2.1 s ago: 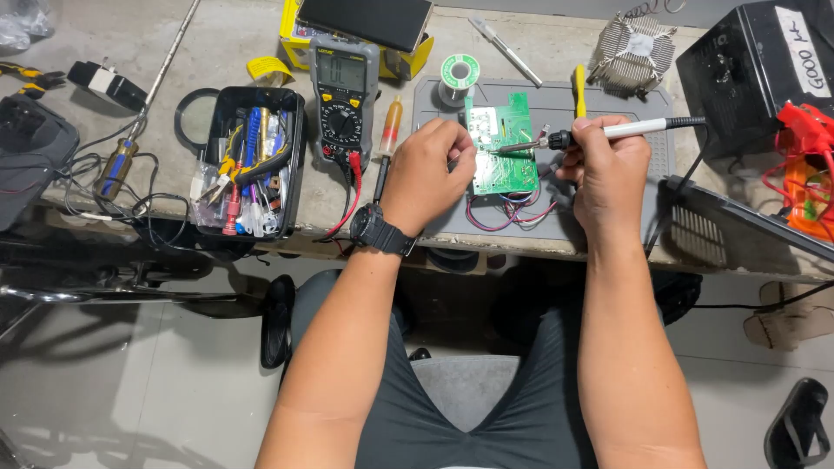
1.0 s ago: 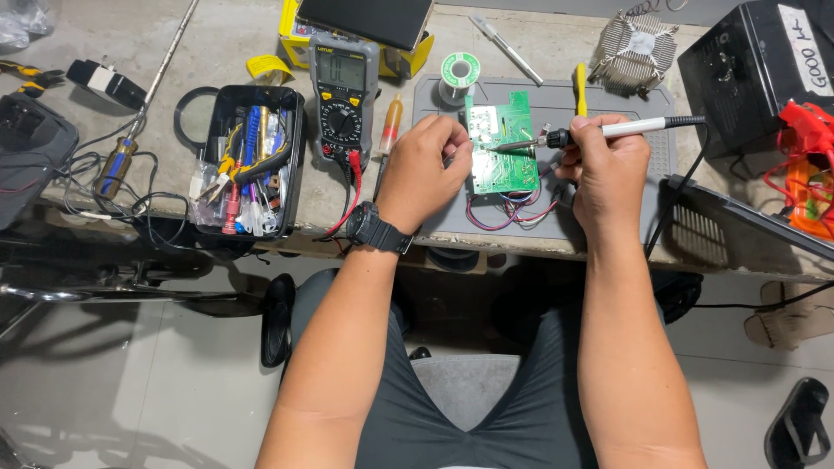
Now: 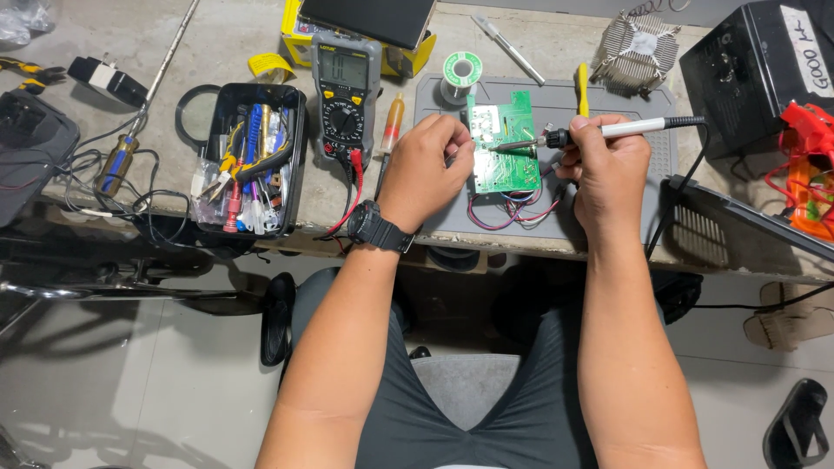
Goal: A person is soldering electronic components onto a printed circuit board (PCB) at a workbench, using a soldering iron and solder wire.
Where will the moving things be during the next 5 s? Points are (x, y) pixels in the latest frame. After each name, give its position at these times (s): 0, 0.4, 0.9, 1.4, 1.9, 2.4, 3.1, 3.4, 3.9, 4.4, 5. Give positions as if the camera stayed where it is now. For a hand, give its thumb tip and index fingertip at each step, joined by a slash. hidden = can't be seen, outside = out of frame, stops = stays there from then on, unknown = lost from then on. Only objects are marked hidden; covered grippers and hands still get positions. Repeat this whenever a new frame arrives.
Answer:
left hand: (467, 146)/(464, 149) (467, 137)/(468, 142) (462, 138)/(465, 131) (476, 132)/(471, 135) (477, 136)/(474, 137) (478, 136)/(476, 136) (475, 123)/(474, 123) (452, 122)/(468, 113) (473, 120)/(470, 122) (459, 117)/(455, 119) (457, 124)/(466, 105)
right hand: (578, 118)/(580, 129) (589, 116)/(591, 127) (595, 115)/(597, 124) (595, 115)/(597, 124) (590, 116)/(592, 125) (588, 115)/(592, 125) (588, 113)/(590, 124) (587, 113)/(589, 124) (587, 113)/(589, 124) (590, 116)/(592, 126) (594, 112)/(594, 122)

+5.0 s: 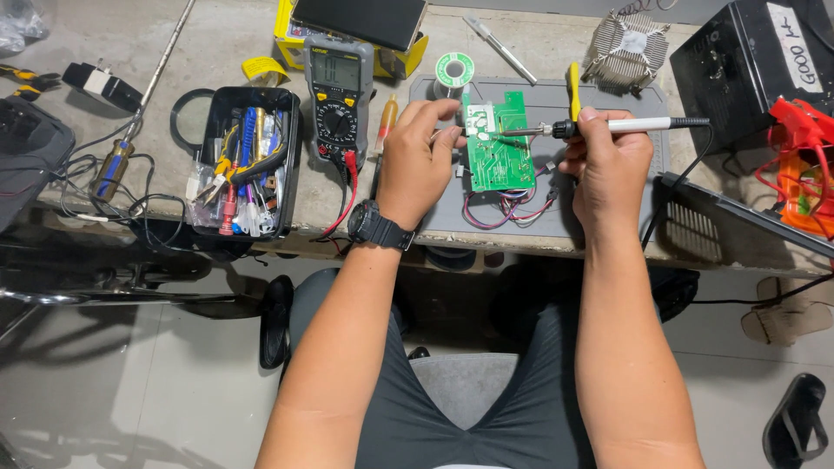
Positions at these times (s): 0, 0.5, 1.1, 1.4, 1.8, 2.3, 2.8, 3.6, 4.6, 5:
left hand: (450, 125)/(459, 105) (446, 125)/(464, 124) (470, 130)/(473, 122) stops
right hand: (585, 111)/(586, 121) (596, 100)/(592, 125) (587, 96)/(584, 126) (584, 96)/(581, 127) (586, 96)/(582, 126) (585, 97)/(583, 127) (583, 97)/(581, 126) (579, 93)/(580, 121) (597, 107)/(595, 123) (581, 116)/(586, 124)

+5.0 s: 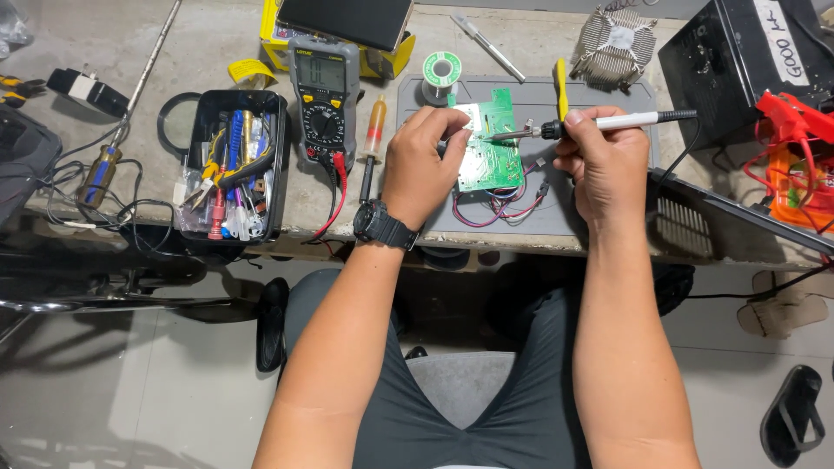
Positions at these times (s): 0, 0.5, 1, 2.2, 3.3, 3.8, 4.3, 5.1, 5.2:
white-handled soldering iron: (592, 125) (588, 126) (589, 125) (597, 125) (594, 150) (587, 149) stops
left hand: (465, 129)/(467, 122) (465, 130)/(467, 122) (465, 130)/(467, 122) (437, 115)/(436, 108) stops
right hand: (571, 112)/(575, 120) (566, 112)/(573, 120) (566, 112)/(573, 118) (575, 110)/(581, 116) (577, 130)/(585, 138) (568, 129)/(576, 136) stops

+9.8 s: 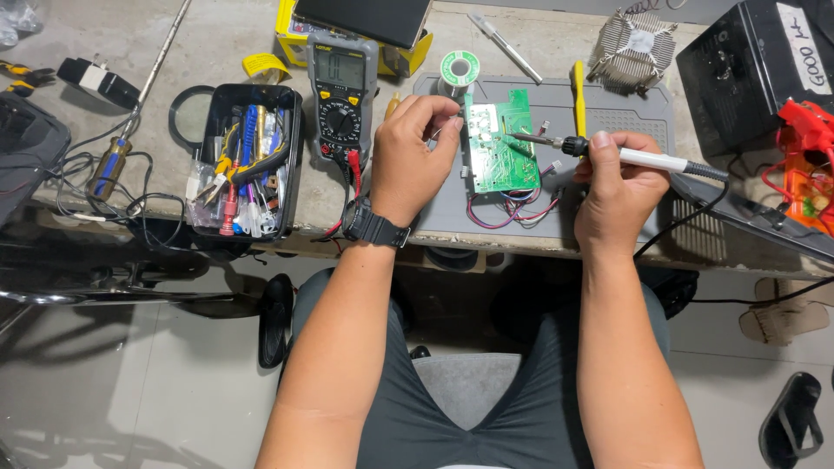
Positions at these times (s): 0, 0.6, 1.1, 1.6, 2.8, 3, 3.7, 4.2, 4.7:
white-handled soldering iron: (616, 154) (616, 155) (611, 154) (609, 152) (624, 147) (636, 145) (529, 156) (590, 137) (598, 152)
green circuit board with wires: (503, 145) (503, 144) (503, 145) (504, 145) (504, 145) (504, 145) (496, 139) (530, 118) (520, 112)
left hand: (453, 119)/(455, 112) (452, 119)/(454, 114) (455, 122)/(458, 116) (460, 123)/(462, 117) (420, 143)/(439, 128) (449, 212)/(457, 162) (427, 156)/(451, 139) (467, 141)/(473, 118) (493, 145)/(481, 81)
right hand: (601, 130)/(606, 141) (598, 132)/(603, 142) (594, 131)/(598, 141) (590, 130)/(595, 139) (612, 124)/(612, 134) (622, 123)/(622, 117) (473, 179)/(514, 133) (571, 146)/(590, 119) (571, 123)/(568, 115)

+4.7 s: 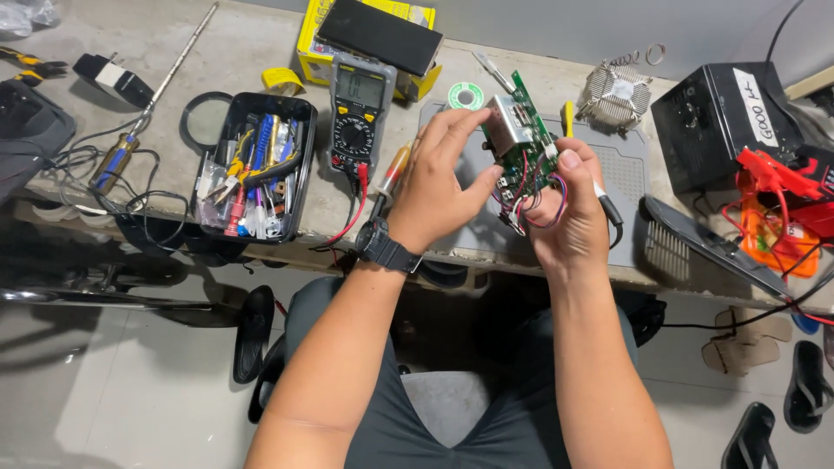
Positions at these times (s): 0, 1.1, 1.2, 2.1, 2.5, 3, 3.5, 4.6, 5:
green circuit board with wires: (521, 141) (521, 157) (518, 160) (502, 165) stops
left hand: (497, 168)/(490, 110) (495, 165)/(477, 113) (493, 166)/(473, 115) (493, 164)/(464, 126) (460, 153)/(468, 131) (441, 158)/(469, 131) (470, 157)/(468, 131) (472, 160)/(471, 137) (471, 161)/(476, 140)
right hand: (569, 153)/(564, 146) (568, 136)/(557, 138) (572, 138)/(559, 141) (561, 163)/(583, 158) (559, 164)/(587, 160) (556, 165)/(584, 160) (555, 165)/(584, 159) (559, 162)/(587, 161) (554, 163)/(579, 161)

